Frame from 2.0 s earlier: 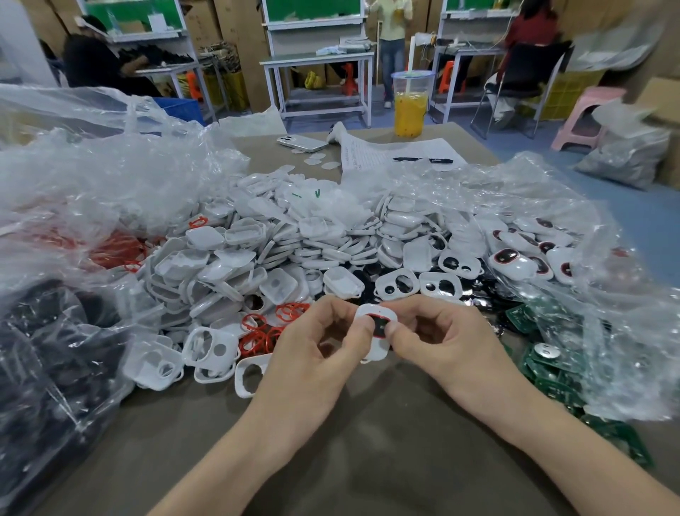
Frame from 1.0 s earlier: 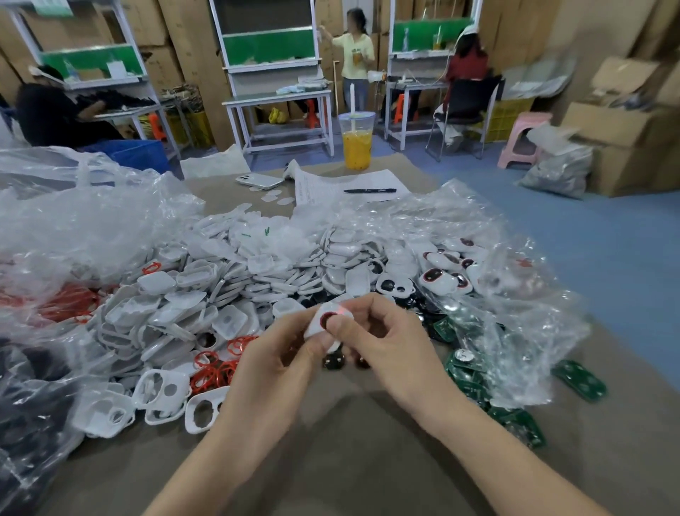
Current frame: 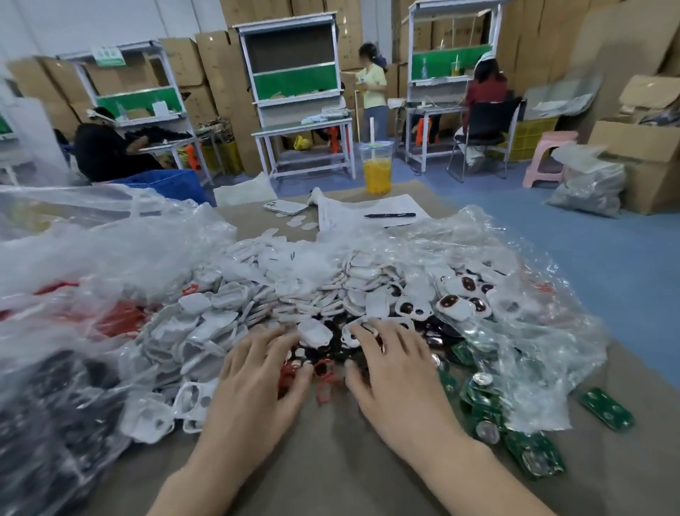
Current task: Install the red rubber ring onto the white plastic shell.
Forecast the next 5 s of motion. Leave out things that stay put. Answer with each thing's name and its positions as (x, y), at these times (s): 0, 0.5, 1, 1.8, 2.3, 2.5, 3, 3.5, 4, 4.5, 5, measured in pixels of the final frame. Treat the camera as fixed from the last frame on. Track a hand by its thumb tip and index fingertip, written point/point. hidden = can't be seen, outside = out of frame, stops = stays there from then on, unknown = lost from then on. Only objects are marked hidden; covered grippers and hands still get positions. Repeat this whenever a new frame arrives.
white plastic shell with two holes: hidden hidden hidden hidden hidden (283, 315) (293, 311) (355, 304) (326, 319) (329, 312) (329, 309)
left hand: (305, 365)/(296, 338) (306, 347)/(292, 338) (306, 357)/(300, 328) (292, 342)/(295, 331) (298, 341)/(304, 318) (283, 319)/(289, 303) (285, 315)/(281, 300) (338, 395)/(329, 390) (298, 330)/(310, 345) (295, 332)/(308, 322) (295, 334)/(299, 311)
right hand: (350, 359)/(353, 327) (334, 354)/(340, 333) (319, 337)/(321, 331) (344, 332)/(331, 330) (346, 330)/(332, 327) (345, 330)/(331, 324) (312, 314)/(306, 303) (361, 279)/(350, 295) (319, 305)/(306, 318) (307, 324)/(303, 320) (304, 324)/(304, 314)

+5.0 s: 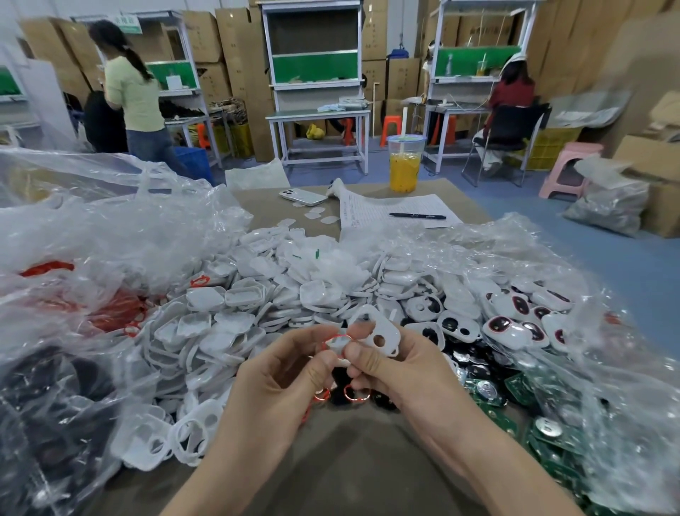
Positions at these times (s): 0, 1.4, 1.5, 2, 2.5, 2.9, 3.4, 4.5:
white plastic shell with two holes: (375, 330) (367, 339) (366, 340) (367, 321) (371, 329) (359, 336) (362, 325) (352, 336)
red rubber ring: (338, 343) (342, 349) (342, 349) (330, 358) (328, 354) (330, 347) (353, 321) (345, 329)
left hand: (332, 358)/(339, 330) (335, 361)/(329, 359) (338, 362)/(333, 359) (340, 366)/(354, 338) (328, 354)/(322, 353) (325, 350)/(328, 335) (352, 317)/(346, 320) (339, 327)/(342, 324)
right hand: (346, 347)/(342, 332) (341, 354)/(340, 347) (339, 353)/(339, 347) (363, 325)/(338, 331) (359, 331)/(347, 323) (361, 335)/(361, 326) (363, 325)/(361, 312) (352, 338)/(352, 332)

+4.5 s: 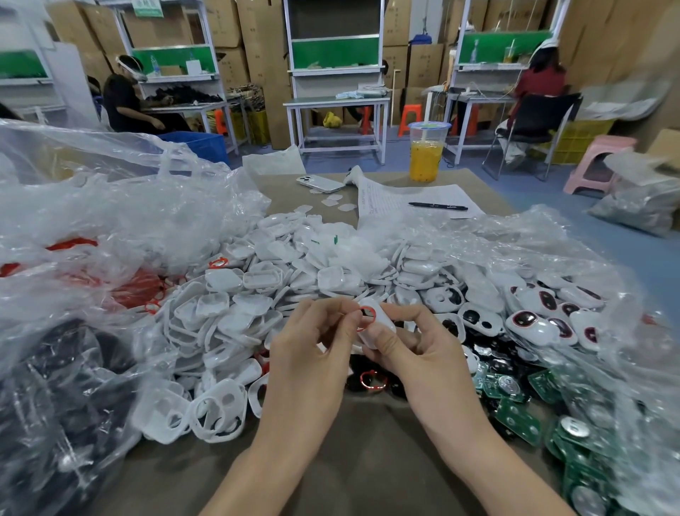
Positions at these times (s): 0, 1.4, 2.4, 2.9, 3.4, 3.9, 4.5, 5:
white plastic shell with two holes: (373, 322) (375, 328) (375, 331) (375, 327) (376, 328) (378, 330) (380, 331) (375, 339)
red rubber ring: (365, 315) (367, 322) (368, 322) (367, 320) (367, 321) (371, 321) (377, 320) (373, 327)
left hand: (358, 313)/(362, 310) (361, 320)/(365, 316) (361, 322)/(369, 325) (368, 329)/(375, 309) (369, 333)/(374, 309) (369, 330)/(380, 313) (368, 325)/(371, 306) (376, 322)/(372, 303)
right hand: (372, 324)/(373, 318) (370, 331)/(374, 326) (371, 332)/(373, 329) (382, 328)/(375, 321) (381, 324)/(372, 318) (384, 325)/(373, 322) (386, 320)/(374, 320) (382, 329)/(362, 322)

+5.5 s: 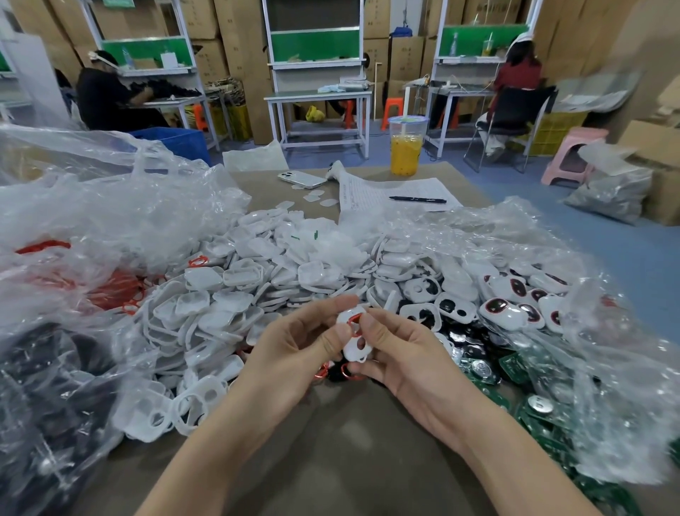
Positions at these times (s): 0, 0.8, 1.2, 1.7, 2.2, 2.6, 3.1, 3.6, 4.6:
red rubber ring: (355, 322) (351, 319) (348, 320) (345, 322) (344, 324) (346, 325) (345, 326) (345, 327) (343, 333)
left hand: (350, 327)/(360, 301) (354, 329)/(358, 312) (342, 315)/(343, 310) (335, 317)/(341, 316) (332, 317)/(334, 313) (331, 320)/(336, 315) (332, 324)/(337, 319) (335, 322)/(340, 322) (335, 328)/(338, 327)
right hand: (358, 316)/(336, 319) (364, 314)/(339, 315) (358, 319)/(339, 318) (357, 322)/(340, 322) (357, 321)/(339, 324) (358, 321)/(339, 326) (354, 319)/(334, 328) (353, 321)/(332, 328) (349, 326)/(330, 337)

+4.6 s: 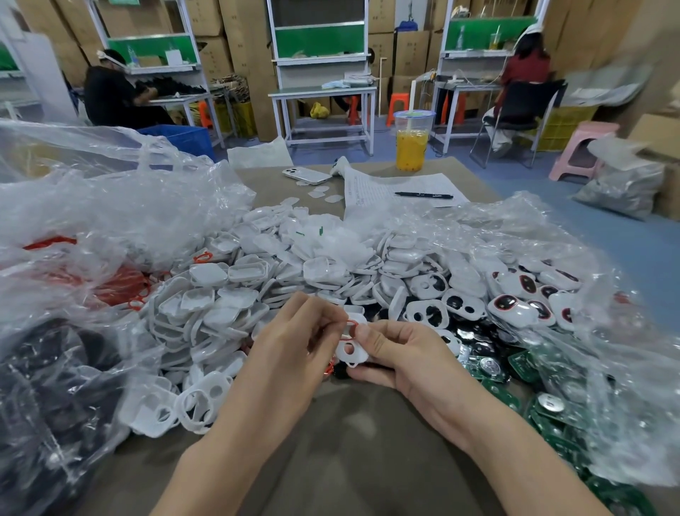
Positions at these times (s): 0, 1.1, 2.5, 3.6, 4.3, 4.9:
left hand: (340, 324)/(344, 323) (336, 326)/(339, 324) (355, 335)/(355, 318) (345, 325)/(358, 310) (363, 336)/(358, 316) (347, 330)/(355, 319)

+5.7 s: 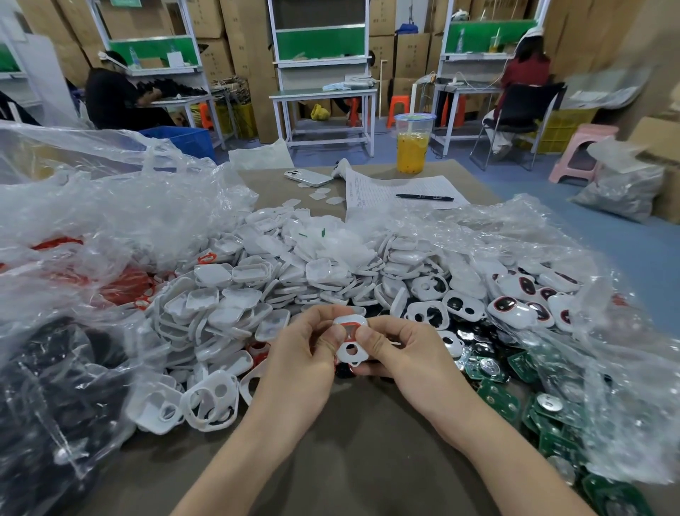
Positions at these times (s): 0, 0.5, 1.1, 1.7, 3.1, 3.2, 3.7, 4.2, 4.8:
left hand: (337, 326)/(358, 316) (342, 316)/(357, 305) (349, 313)/(357, 307) (349, 312)/(363, 307) (351, 310)/(362, 307) (352, 309)/(365, 307) (348, 308)/(360, 307) (355, 308)/(366, 305) (356, 309)/(363, 311)
right hand: (355, 326)/(341, 329) (357, 323)/(344, 318) (359, 316)/(343, 313) (367, 310)/(348, 306) (357, 315)/(343, 318) (357, 313)/(343, 315) (362, 309)/(343, 312) (362, 311)/(345, 316) (362, 312)/(347, 320)

